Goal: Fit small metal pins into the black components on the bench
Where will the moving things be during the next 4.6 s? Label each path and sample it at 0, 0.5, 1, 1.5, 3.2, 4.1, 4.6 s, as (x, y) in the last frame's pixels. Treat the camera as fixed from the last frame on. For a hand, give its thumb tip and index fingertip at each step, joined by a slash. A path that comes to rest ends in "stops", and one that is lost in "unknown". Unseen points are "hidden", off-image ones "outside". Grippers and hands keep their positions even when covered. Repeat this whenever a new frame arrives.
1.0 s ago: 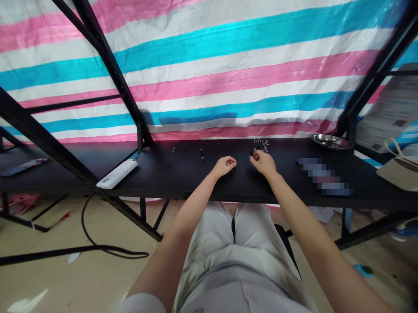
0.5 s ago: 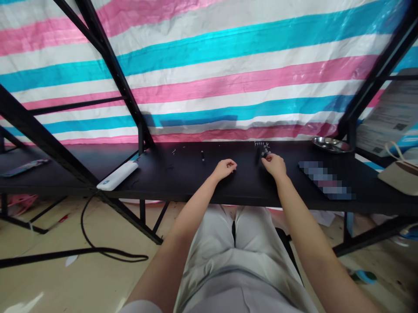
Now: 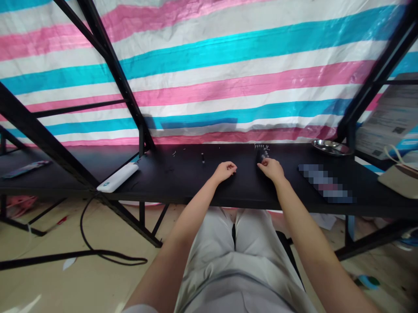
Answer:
black component with metal tip: (202, 158) (202, 158) (202, 158) (202, 158) hidden (237, 165) (235, 164)
right hand: (259, 164)/(261, 166) (259, 167)/(261, 168) (263, 167)/(267, 168) (263, 164)/(268, 167) (264, 160)/(262, 162) (242, 169)/(242, 168) (243, 167)/(242, 167)

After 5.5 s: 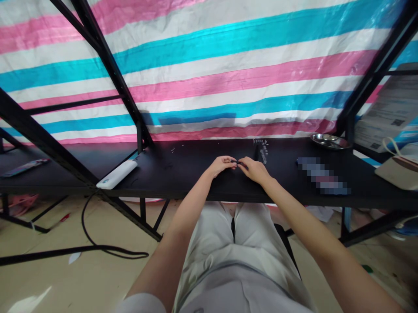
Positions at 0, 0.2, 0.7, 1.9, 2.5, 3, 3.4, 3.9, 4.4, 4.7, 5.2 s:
left hand: (237, 165)/(236, 161) (237, 164)/(237, 161) (231, 154)/(228, 157) (258, 163)/(257, 162) (259, 164)/(253, 158) (256, 162)/(258, 155) (254, 159)/(254, 158) (248, 153)/(248, 153) (251, 155)/(251, 154) (252, 156)/(253, 156) (253, 157)/(249, 151)
right hand: (240, 166)/(237, 162) (239, 166)/(238, 163) (241, 164)/(241, 164) (264, 163)/(266, 164) (263, 163)/(267, 164) (264, 164)/(266, 164) (264, 164)/(266, 165) (256, 166)/(257, 166) (256, 166)/(256, 165) (256, 163)/(257, 162) (254, 160)/(254, 161)

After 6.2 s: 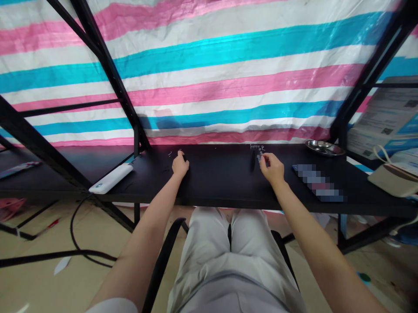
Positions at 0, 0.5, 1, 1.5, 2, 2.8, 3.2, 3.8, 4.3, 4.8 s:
black component: hidden hidden hidden (252, 156) (251, 160) (231, 164) (234, 165) (237, 166) (241, 167) (242, 164)
small metal pin: hidden hidden hidden (261, 163) (260, 163) (242, 165) (241, 165) (244, 167) hidden hidden
left hand: (187, 161)/(184, 155) (187, 163)/(184, 155) (219, 166)/(220, 151) (251, 170)/(256, 159) (249, 168)/(248, 166) (231, 166)/(231, 164) (233, 166)/(233, 165) (235, 166)/(235, 165) (237, 169)/(240, 167) (235, 167)/(239, 161)
right hand: (263, 158)/(261, 157) (264, 159)/(263, 157) (264, 166)/(265, 165) (260, 169)/(264, 168) (260, 168)/(262, 168) (246, 170)/(248, 170) stops

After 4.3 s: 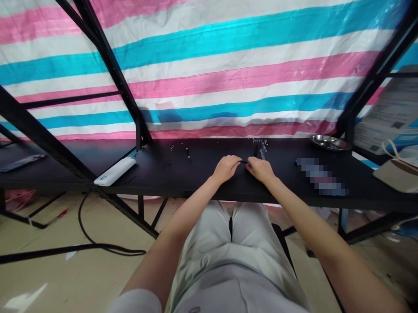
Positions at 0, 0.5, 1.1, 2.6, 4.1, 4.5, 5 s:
black component: (243, 161) (244, 158) (241, 162) (194, 152) stops
left hand: (239, 163)/(242, 160) (237, 161)/(242, 155) (238, 164)/(240, 162) (192, 149)/(193, 148) (191, 150)/(192, 147) (199, 143)/(200, 140) (248, 161)/(254, 149)
right hand: (248, 164)/(249, 164) (246, 163)/(248, 163) (245, 165)/(246, 165) (243, 167)/(243, 167) (243, 168)/(243, 167) (244, 166)/(243, 165) (271, 160)/(273, 158)

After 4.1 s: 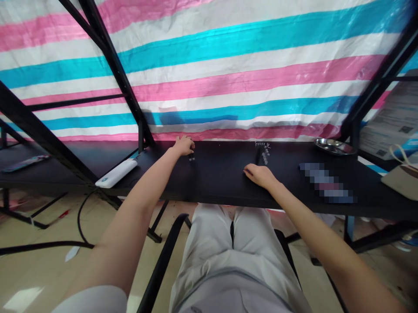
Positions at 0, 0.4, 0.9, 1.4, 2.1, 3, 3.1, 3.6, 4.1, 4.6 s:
black component: hidden hidden (256, 155) (257, 156) (230, 159) (234, 162) (234, 162) (236, 162) (241, 165) (242, 165)
small metal pin: hidden hidden (266, 161) (266, 161) (265, 162) (245, 162) (245, 162) (246, 163) hidden hidden
left hand: (193, 152)/(194, 149) (201, 146)/(202, 142) (251, 165)/(257, 152) (253, 162)/(255, 161) (229, 160)/(230, 158) (235, 163)/(235, 161) (235, 162)/(235, 161) (237, 163)/(238, 162) stops
right hand: (245, 171)/(245, 171) (246, 169)/(246, 169) (274, 164)/(276, 162) (266, 165)/(270, 165) (264, 164)/(267, 164) (252, 166)/(253, 167) (252, 166)/(253, 167) (252, 166)/(253, 167) (249, 167)/(250, 169) (247, 168)/(249, 170)

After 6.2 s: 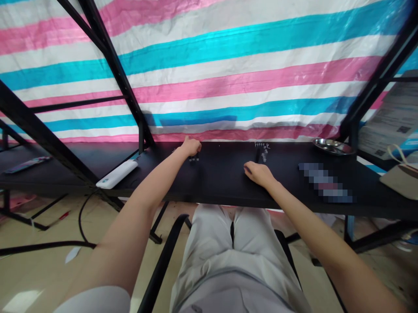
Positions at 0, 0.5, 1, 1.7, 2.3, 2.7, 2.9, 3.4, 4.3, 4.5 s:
black component: hidden hidden hidden hidden (258, 155) (258, 155) (258, 155) (242, 158) (230, 159) (231, 158)
left hand: (195, 151)/(199, 153) (193, 152)/(198, 153) (193, 151)/(198, 153) (193, 151)/(198, 152) (226, 156)/(232, 150) (254, 163)/(259, 151) (257, 161)/(261, 153) (242, 160)/(242, 158) (229, 159)/(229, 157) (230, 159)/(229, 157)
right hand: (246, 169)/(245, 168) (246, 169)/(245, 168) (246, 169)/(245, 169) (246, 169)/(245, 169) (270, 158)/(269, 157) (271, 165)/(272, 162) (269, 165)/(271, 163) (263, 162)/(267, 161) (262, 161)/(265, 162) (262, 162)/(264, 163)

